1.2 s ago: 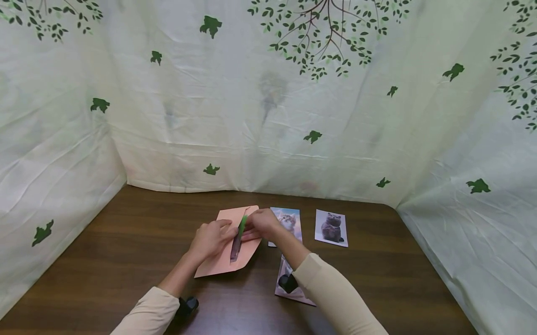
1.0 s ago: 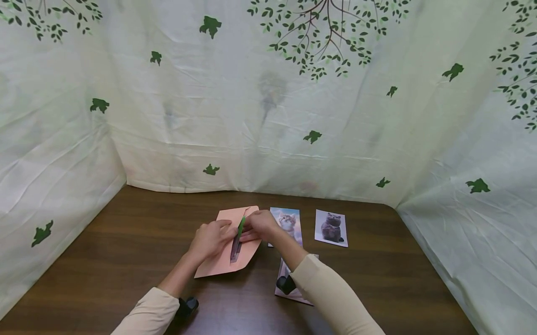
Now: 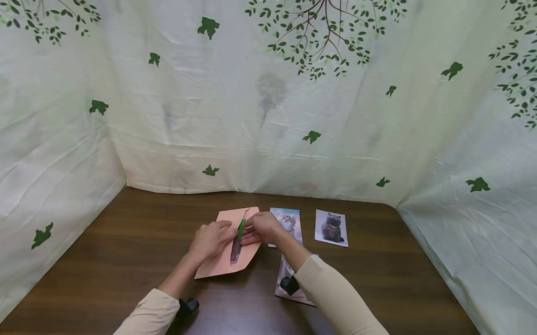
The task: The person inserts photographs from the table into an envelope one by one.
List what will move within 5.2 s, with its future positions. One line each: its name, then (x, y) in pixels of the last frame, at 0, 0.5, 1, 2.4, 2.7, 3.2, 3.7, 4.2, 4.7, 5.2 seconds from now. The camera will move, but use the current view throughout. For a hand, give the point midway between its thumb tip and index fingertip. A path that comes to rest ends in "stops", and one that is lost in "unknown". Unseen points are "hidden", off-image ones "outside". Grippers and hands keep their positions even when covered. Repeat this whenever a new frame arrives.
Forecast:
right hand: (235, 225) (247, 219) (268, 211) (311, 228) (313, 241) (313, 250) (311, 254) (308, 258) (309, 259) (310, 252)

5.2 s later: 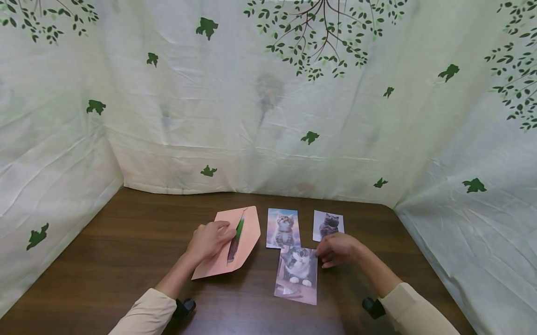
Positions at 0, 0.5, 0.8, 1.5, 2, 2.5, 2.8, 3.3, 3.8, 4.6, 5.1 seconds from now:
pinkish photo of gray-and-white cat: (297, 274) (299, 268) (299, 268) (300, 264) (302, 259) (301, 249) (297, 242) (288, 231) (277, 228) (260, 234) (255, 235)
right hand: (309, 252) (308, 245) (307, 246) (308, 248) (310, 241) (307, 231) (304, 224) (298, 215) (286, 211) (270, 216) (266, 218)

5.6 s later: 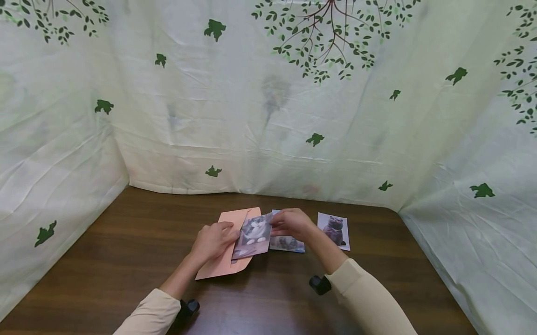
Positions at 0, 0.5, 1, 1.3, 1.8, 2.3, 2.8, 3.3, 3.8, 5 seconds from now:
pinkish photo of gray-and-white cat: (253, 235) (249, 235) (245, 236) (244, 237) (242, 238) stops
right hand: (262, 220) (254, 220) (247, 222) (245, 223) (241, 224) (237, 226) (236, 226) (235, 226) (233, 226) (245, 225)

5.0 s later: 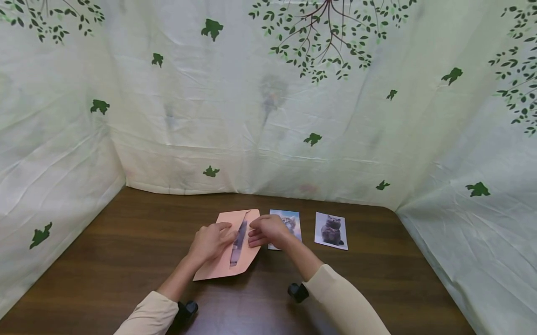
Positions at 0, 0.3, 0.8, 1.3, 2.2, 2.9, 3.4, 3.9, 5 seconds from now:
right hand: (243, 225) (251, 223) (271, 218) (294, 211) (331, 215) (342, 227) (345, 231) (341, 232) (338, 230)

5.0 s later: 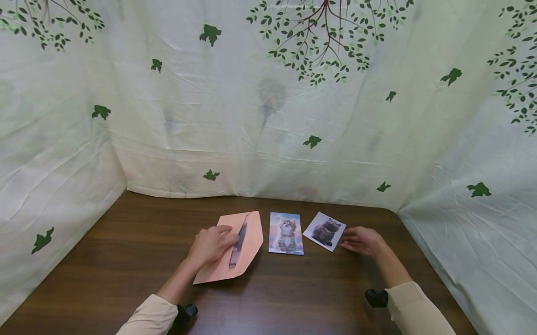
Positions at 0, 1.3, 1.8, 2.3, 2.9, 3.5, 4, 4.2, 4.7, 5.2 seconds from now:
white photo of dark gray cat: (325, 231) (322, 232) (321, 233) (321, 233) (321, 231) (327, 226) (324, 219) (319, 218) (304, 215) (288, 214)
right hand: (339, 232) (337, 225) (334, 226) (330, 228) (326, 229) (336, 222) (332, 213) (327, 211) (313, 208) (298, 207)

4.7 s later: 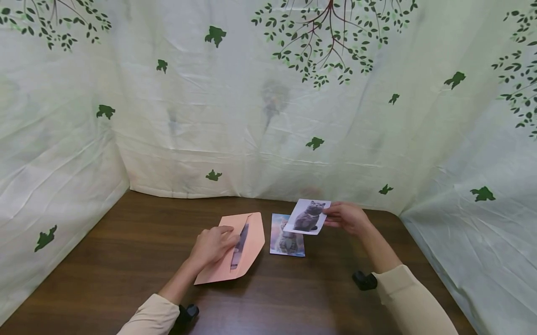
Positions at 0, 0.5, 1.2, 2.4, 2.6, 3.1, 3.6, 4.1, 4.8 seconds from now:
white photo of dark gray cat: (307, 217) (291, 216) (271, 221) (252, 240) (250, 240) (248, 239) (246, 240) (244, 242) (240, 244)
right hand: (315, 209) (300, 209) (281, 211) (258, 227) (255, 225) (253, 223) (249, 225) (244, 227) (237, 231)

